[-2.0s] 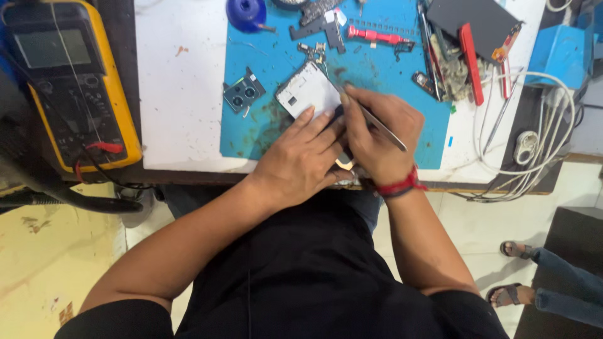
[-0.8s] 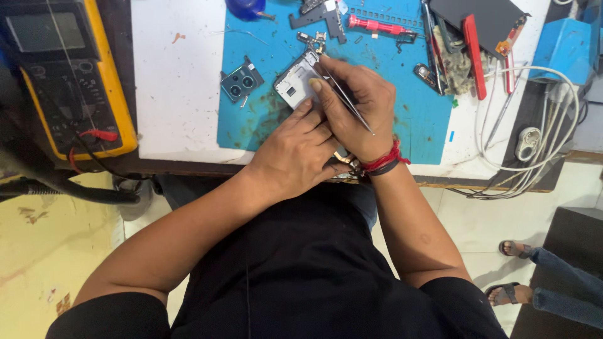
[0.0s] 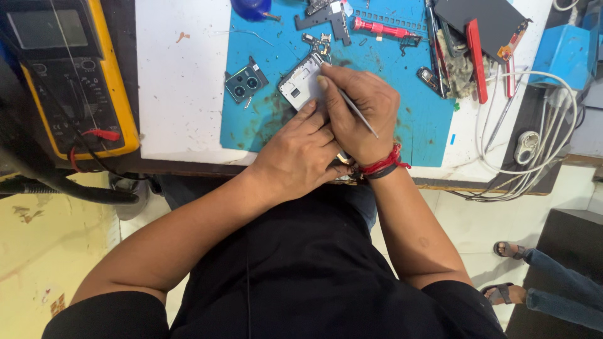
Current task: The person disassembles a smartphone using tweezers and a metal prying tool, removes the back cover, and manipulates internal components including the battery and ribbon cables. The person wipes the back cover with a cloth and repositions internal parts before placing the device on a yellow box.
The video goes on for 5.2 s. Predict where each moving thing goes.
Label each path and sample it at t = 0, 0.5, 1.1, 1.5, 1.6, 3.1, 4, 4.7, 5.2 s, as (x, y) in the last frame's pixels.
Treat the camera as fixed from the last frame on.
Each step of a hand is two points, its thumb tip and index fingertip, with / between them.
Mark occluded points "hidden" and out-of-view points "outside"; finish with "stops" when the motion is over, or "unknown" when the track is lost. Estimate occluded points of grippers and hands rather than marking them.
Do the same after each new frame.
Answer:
metal tweezers: (350, 102) (334, 107) (327, 112) (312, 101) (296, 103) hidden (340, 97) (340, 107) (339, 109)
left hand: (348, 173)/(346, 134) (349, 171)/(347, 136) (348, 178)/(341, 144) (349, 175)/(349, 134) (343, 168)/(350, 124) outside/(355, 298) (329, 154)/(321, 129) (298, 136)/(291, 105) (299, 135)/(293, 104)
right hand: (325, 79)/(327, 65) (311, 92)/(308, 74) (303, 111)/(301, 98) (299, 70)/(298, 65) (279, 82)/(282, 73) unknown

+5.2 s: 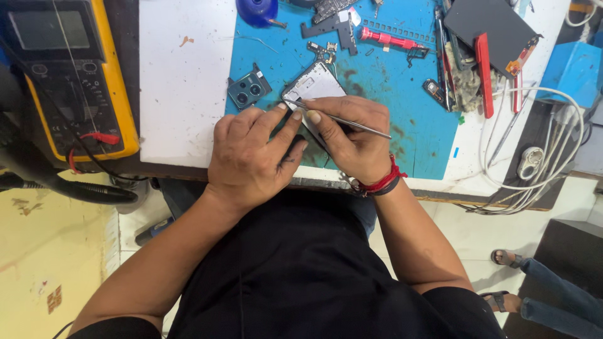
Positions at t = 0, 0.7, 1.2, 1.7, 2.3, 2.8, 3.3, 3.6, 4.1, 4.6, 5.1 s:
metal tweezers: (345, 121) (347, 109) (365, 109) (353, 107) (380, 80) (369, 99) (387, 137) (406, 164) (434, 185) (396, 190) (389, 141)
left hand: (302, 145)/(297, 114) (301, 143)/(298, 112) (301, 144)/(300, 113) (300, 143)/(300, 111) (303, 148)/(307, 111) (301, 145)/(304, 106) (302, 143)/(305, 104) (302, 143)/(305, 105) (303, 144)/(308, 108) (354, 186)/(355, 137) (351, 182)/(351, 138)
right hand: (311, 113)/(310, 103) (318, 98)/(317, 87) (332, 88)/(331, 76) (323, 96)/(321, 83) (352, 65)/(346, 58) (345, 78)/(344, 70) (367, 110)/(366, 106) (385, 135)/(386, 132) (412, 160)/(417, 151) (385, 170)/(388, 162) (367, 124)/(365, 113)

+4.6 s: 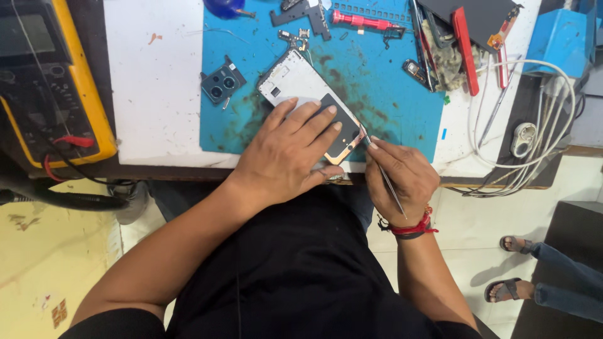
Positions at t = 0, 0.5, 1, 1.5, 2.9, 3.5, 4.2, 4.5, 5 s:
smartphone frame, silver with black pad: (312, 107) (312, 107) (312, 107) (312, 107) (312, 107) (312, 107) (312, 107) (322, 112) (351, 60)
metal tweezers: (384, 174) (371, 124) (341, 75) (342, 87) (317, 98) (361, 114) (396, 163) (433, 157) (449, 166)
left hand: (342, 174)/(338, 124) (340, 170)/(335, 126) (336, 170)/(334, 126) (337, 171)/(331, 132) (334, 173)/(332, 137) (336, 167)/(314, 119) (343, 172)/(323, 104) (333, 164)/(360, 94) (359, 98)/(350, 60)
right hand: (372, 155)/(373, 146) (348, 109)/(344, 98) (313, 62)/(311, 48) (311, 67)/(309, 55) (283, 97)/(277, 87) (320, 122)/(318, 113) (365, 169)/(360, 161) (405, 146)/(401, 134) (443, 153)/(437, 139)

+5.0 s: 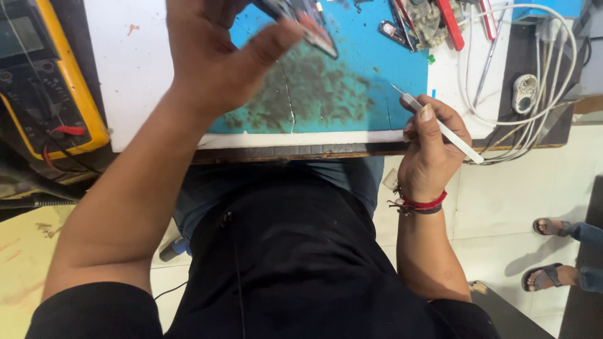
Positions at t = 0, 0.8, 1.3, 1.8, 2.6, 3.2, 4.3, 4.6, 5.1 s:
smartphone frame, silver with black pad: (287, 9) (226, 50) (281, 78) (290, 83) stops
metal tweezers: (439, 125) (418, 126) (407, 122) (386, 151) (375, 161) (354, 121) (320, 57) stops
left hand: (293, 43)/(278, 6) outside (279, 99)/(255, 50) (301, 153)/(282, 107) (328, 146)/(329, 112) (327, 149)/(327, 114) (323, 149)/(323, 120) (322, 149)/(325, 117) (321, 153)/(324, 119)
right hand: (428, 111)/(424, 99) (407, 114)/(403, 102) (387, 107)/(394, 91) (369, 131)/(370, 120) (361, 136)/(362, 130) (332, 101)/(331, 90) (289, 45)/(290, 29) (285, 42)/(284, 25) (285, 42)/(286, 26)

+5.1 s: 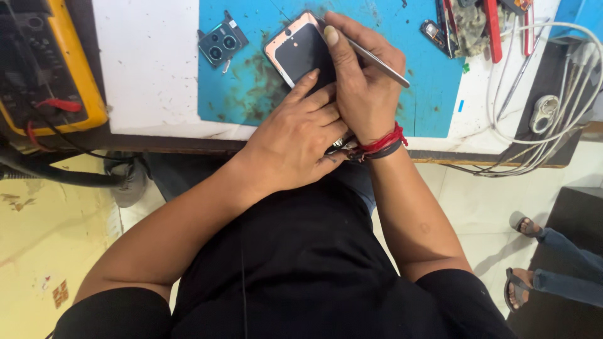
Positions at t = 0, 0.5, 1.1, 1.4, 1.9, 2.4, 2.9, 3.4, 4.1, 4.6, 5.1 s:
metal tweezers: (366, 55) (354, 54) (352, 46) (373, 40) (351, 62) (346, 66) (348, 68) (295, 84) (350, 46) (338, 53) (329, 57)
left hand: (344, 157)/(353, 122) (338, 130)/(333, 102) (338, 126)/(328, 102) (337, 127)/(331, 96) (336, 128)/(330, 100) (335, 129)/(330, 101) (336, 131)/(330, 101) (328, 138)/(326, 97) (330, 123)/(329, 104) (333, 120)/(330, 96) (325, 120)/(329, 101)
right hand: (329, 34)/(331, 15) (319, 40)/(317, 24) (316, 37)/(313, 23) (334, 23)/(334, 11) (317, 35)/(318, 22) (316, 40)/(315, 24) (309, 42)/(308, 27) (280, 63)/(273, 46) (308, 36)/(307, 12) (299, 48)/(296, 31) (284, 57)/(282, 46)

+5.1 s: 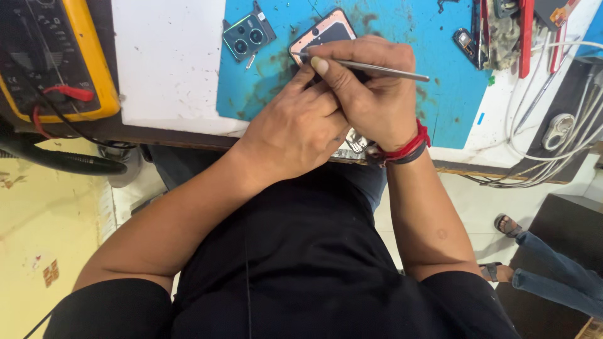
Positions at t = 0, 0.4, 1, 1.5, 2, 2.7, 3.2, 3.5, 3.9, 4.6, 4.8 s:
metal tweezers: (363, 67) (364, 61) (361, 68) (361, 67) (365, 66) (361, 72) (356, 74) (357, 74) (372, 75) (399, 108) (407, 122)
left hand: (347, 128)/(352, 109) (347, 129)/(348, 114) (345, 129)/(344, 117) (344, 128)/(344, 117) (344, 127)/(346, 115) (326, 118)/(272, 24) (327, 116)/(258, 10) (327, 118)/(258, 10) (324, 114)/(305, 45) (329, 125)/(307, 43) (330, 122)/(307, 42)
right hand: (315, 61)/(314, 50) (316, 53)/(319, 41) (314, 56)/(315, 46) (314, 61)/(314, 50) (314, 59)/(314, 52) (313, 59)/(313, 47) (311, 62)/(312, 49) (310, 61)/(311, 49) (317, 74)/(316, 66) (350, 116)/(349, 108) (361, 130)/(358, 122)

